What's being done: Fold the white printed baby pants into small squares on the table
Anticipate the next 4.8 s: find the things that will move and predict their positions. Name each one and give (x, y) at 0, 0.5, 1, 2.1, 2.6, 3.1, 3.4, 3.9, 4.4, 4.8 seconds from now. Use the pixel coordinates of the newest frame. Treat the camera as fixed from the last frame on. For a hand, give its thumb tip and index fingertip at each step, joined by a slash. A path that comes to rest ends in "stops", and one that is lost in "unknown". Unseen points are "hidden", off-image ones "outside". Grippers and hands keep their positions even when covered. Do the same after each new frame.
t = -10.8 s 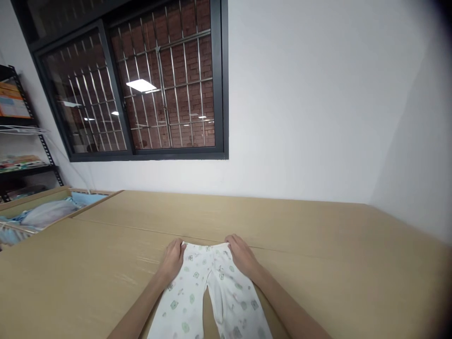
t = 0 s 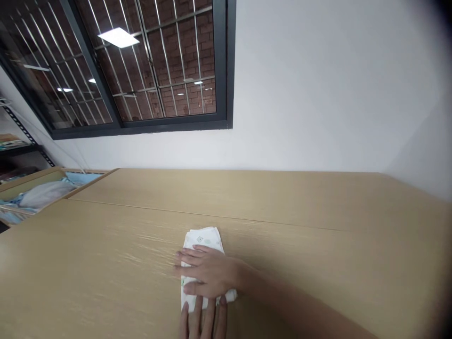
white printed baby pants: (205, 267) (205, 272) (205, 272) (205, 268) (202, 255) (202, 243) (202, 241) (203, 238) (201, 240) (206, 237)
right hand: (185, 294)/(173, 271) (188, 266)/(178, 247) (189, 257)/(182, 237) (226, 322)/(218, 286) (219, 258)/(220, 265) (214, 229)/(215, 229) (216, 226)/(218, 225) (201, 245)/(196, 225) (207, 244)/(203, 225) (208, 244)/(206, 226)

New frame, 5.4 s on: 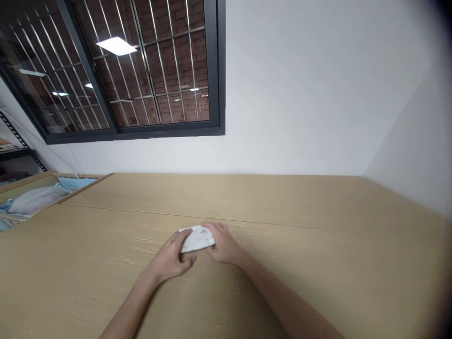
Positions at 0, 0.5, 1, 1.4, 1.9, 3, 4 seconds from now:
white printed baby pants: (197, 238) (197, 232) (209, 241) (208, 242) (208, 236) (205, 244) (208, 243)
left hand: (191, 255)/(192, 230) (186, 231)/(187, 231) (201, 250)/(199, 240) (198, 253)/(199, 245) (225, 287)/(225, 267) (222, 286)/(223, 257) (199, 249)/(195, 256)
right hand: (210, 247)/(200, 228) (210, 221)/(212, 209) (213, 224)/(218, 213) (214, 221)/(215, 210) (188, 262)/(178, 257) (209, 235)/(204, 222) (214, 230)/(214, 227)

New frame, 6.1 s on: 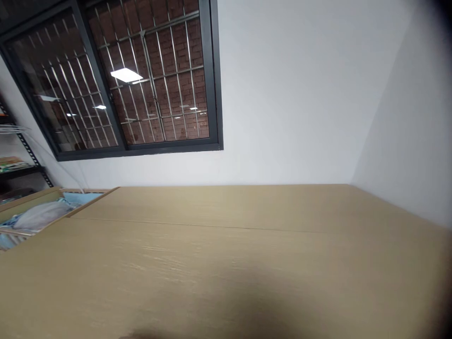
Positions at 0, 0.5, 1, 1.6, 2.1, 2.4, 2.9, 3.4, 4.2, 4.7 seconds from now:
white printed baby pants: hidden (167, 330) (196, 295) (218, 284) (213, 276) (213, 272) (212, 269) (212, 268) (211, 267) (217, 264)

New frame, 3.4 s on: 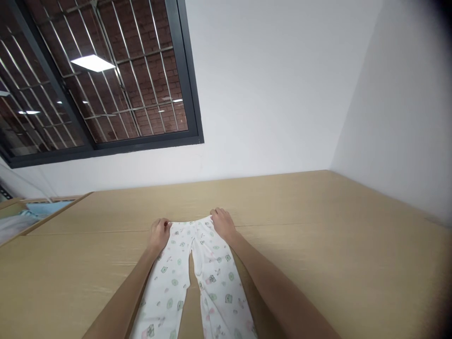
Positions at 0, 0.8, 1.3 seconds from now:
left hand: (170, 223)/(169, 224) (170, 222)/(169, 224) (187, 228)/(187, 228)

